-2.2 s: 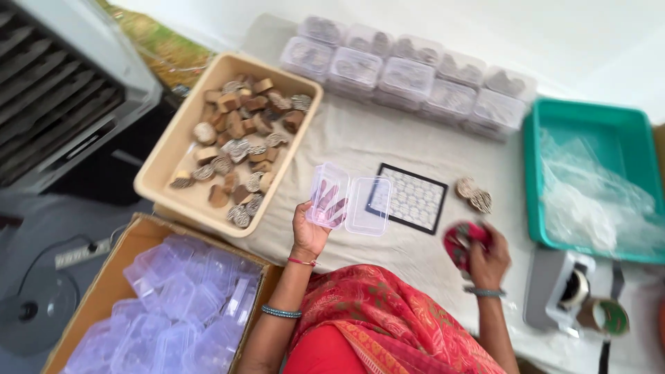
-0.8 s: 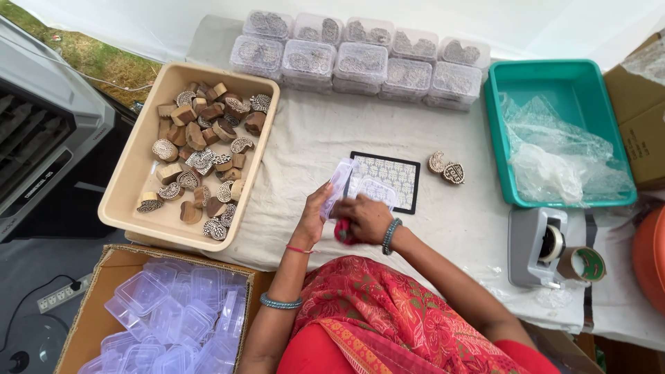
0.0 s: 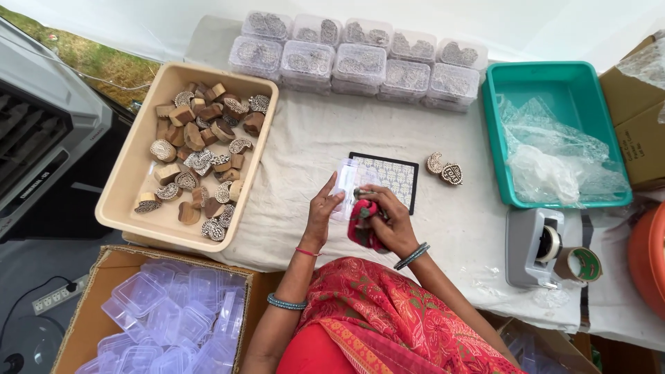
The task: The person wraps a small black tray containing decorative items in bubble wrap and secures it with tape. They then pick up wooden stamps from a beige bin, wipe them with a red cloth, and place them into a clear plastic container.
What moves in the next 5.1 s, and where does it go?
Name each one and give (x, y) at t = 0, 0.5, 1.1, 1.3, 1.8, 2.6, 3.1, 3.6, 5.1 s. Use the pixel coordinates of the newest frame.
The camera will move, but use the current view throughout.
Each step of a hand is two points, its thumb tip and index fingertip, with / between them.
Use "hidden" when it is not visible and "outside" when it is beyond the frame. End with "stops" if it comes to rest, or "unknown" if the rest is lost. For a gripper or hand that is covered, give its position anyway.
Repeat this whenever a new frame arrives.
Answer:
clear plastic hinged container: (346, 189) (357, 183) (357, 210) (363, 216) (360, 206) (353, 179) (356, 179) (343, 167) (337, 203)
red patterned cloth: (364, 223) (346, 213) (377, 201) (369, 211) (379, 208) (346, 214) (349, 220) (401, 221) (383, 245)
left hand: (338, 194)/(337, 175) (357, 212)/(349, 184) (353, 216)/(368, 201) (375, 228)/(376, 206) (368, 233)/(361, 184) (350, 200)/(330, 164) (356, 194)/(337, 159) (325, 172)/(305, 157) (343, 202)/(344, 189)
right hand: (371, 220)/(357, 202) (363, 207)/(355, 191) (378, 198)/(371, 181) (366, 205)/(360, 194) (375, 206)/(370, 186) (349, 221)/(347, 199) (359, 220)/(348, 204) (402, 209)/(389, 197) (388, 235)/(374, 218)

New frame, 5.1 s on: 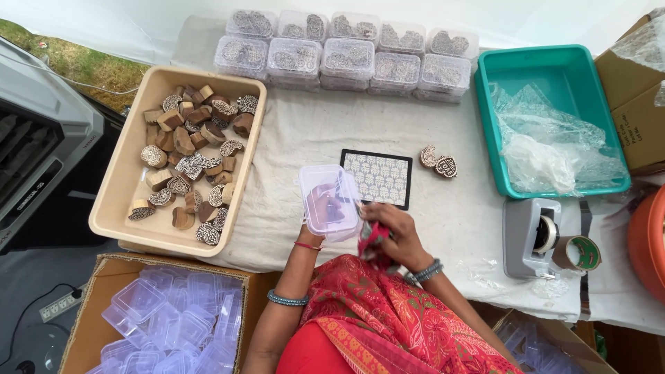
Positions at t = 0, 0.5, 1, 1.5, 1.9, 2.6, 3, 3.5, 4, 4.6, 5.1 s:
clear plastic hinged container: (330, 202) (350, 196) (335, 204) (359, 206) (363, 194) (354, 213) (358, 209) (365, 214) (363, 200) (372, 197) (358, 201)
red patterned cloth: (375, 243) (344, 214) (353, 249) (390, 233) (412, 203) (366, 204) (384, 206) (361, 215) (371, 211) (365, 226) (371, 201)
left hand: (336, 200)/(336, 186) (352, 195)/(346, 181) (324, 190)/(317, 178) (333, 192)/(331, 191) (338, 191)/(351, 188) (342, 197)/(352, 191) (350, 196)/(355, 184) (361, 216)/(364, 206) (351, 199)/(364, 187) (338, 191)/(366, 196) (346, 191)/(361, 184)
right hand: (380, 233)/(365, 216) (354, 214)/(353, 191) (364, 247)/(354, 229) (388, 217)/(385, 198) (413, 188)/(410, 187) (370, 208)/(364, 183) (400, 190)/(392, 171) (370, 223)/(354, 213) (379, 212)/(377, 188) (366, 231)/(348, 209) (376, 214)/(374, 192)

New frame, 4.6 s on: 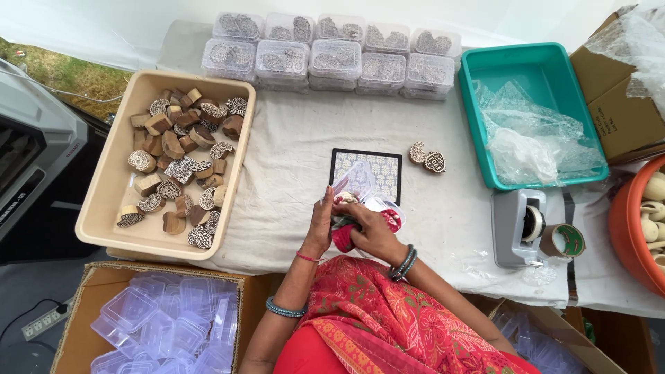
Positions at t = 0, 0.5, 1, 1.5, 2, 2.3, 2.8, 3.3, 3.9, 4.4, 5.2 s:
clear plastic hinged container: (361, 195) (347, 199) (337, 182) (352, 188) (344, 182) (333, 173) (335, 174) (348, 184) (312, 175) (343, 178) (352, 160)
red patterned cloth: (355, 223) (361, 199) (389, 211) (374, 215) (378, 212) (395, 218) (361, 187) (361, 225) (385, 221) (396, 177) (388, 189)
left hand: (327, 190)/(355, 194) (335, 189)/(349, 182) (323, 181)/(330, 168) (343, 193)/(352, 181) (336, 190)/(344, 177) (313, 182)/(311, 164) (324, 183)/(328, 166) (333, 181)/(341, 168) (283, 179)/(284, 167) (321, 175)/(327, 164) (337, 168)/(336, 156)
right hand: (356, 228)/(338, 207) (365, 212)/(363, 190) (412, 194)/(407, 188) (377, 190)/(388, 186) (381, 190)/(386, 188) (412, 193)/(410, 186) (355, 201)/(361, 175) (372, 226)/(360, 217) (402, 209)/(396, 199) (398, 177)/(402, 156) (378, 210)/(368, 200)

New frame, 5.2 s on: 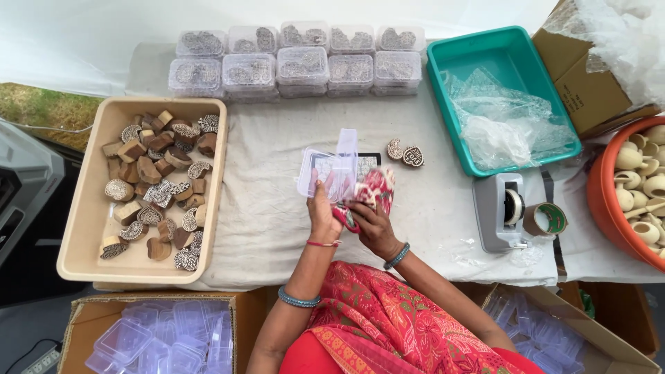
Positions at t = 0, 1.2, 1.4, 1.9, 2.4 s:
clear plastic hinged container: (330, 171) (334, 182) (337, 165) (343, 161) (339, 172)
red patterned cloth: (368, 197) (431, 205) stops
left hand: (316, 181)/(315, 169) (323, 168)/(326, 159) (317, 160)/(301, 144) (336, 199)/(331, 172) (328, 200)/(317, 178)
right hand: (361, 219)/(349, 210) (359, 192)/(361, 192) (362, 178)/(364, 182) (370, 174)/(375, 173) (412, 158)/(420, 138)

